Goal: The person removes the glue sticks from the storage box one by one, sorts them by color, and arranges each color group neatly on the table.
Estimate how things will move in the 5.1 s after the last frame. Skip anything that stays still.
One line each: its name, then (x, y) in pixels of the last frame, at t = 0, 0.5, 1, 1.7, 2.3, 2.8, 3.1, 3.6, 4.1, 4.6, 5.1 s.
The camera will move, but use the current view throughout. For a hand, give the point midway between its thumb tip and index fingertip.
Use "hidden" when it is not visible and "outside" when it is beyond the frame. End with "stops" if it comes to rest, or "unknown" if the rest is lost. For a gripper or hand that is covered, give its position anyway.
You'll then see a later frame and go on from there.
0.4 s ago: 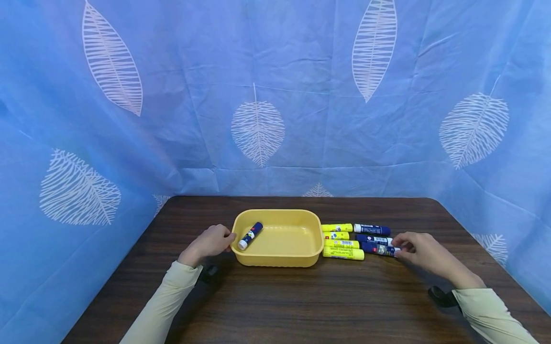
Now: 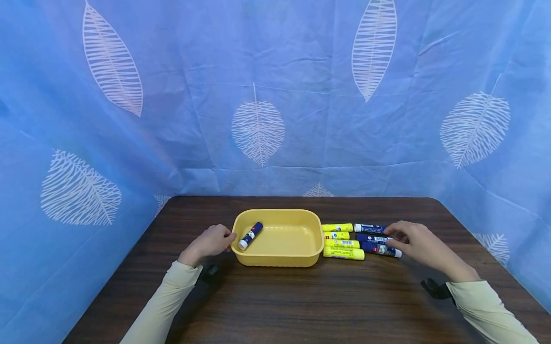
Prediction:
blue glue stick with white end: (251, 235) (251, 235) (251, 235) (251, 235) (252, 239) (256, 231) (264, 228) (282, 225) (315, 224) (365, 233) (384, 248)
right hand: (393, 238) (346, 216) (303, 216) (260, 233) (262, 238) (265, 231) (273, 229) (291, 224) (325, 224) (372, 234) (391, 248)

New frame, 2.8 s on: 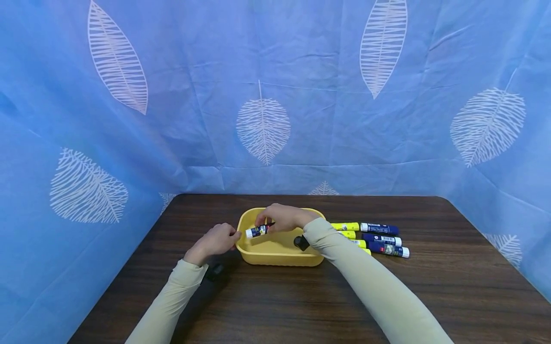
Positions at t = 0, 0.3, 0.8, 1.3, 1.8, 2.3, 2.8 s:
blue glue stick with white end: (262, 229) (270, 227) (288, 224) (322, 223) (372, 233) (391, 248) (393, 257)
right hand: (271, 230) (278, 228) (297, 223) (331, 224) (379, 234) (399, 248) (402, 260)

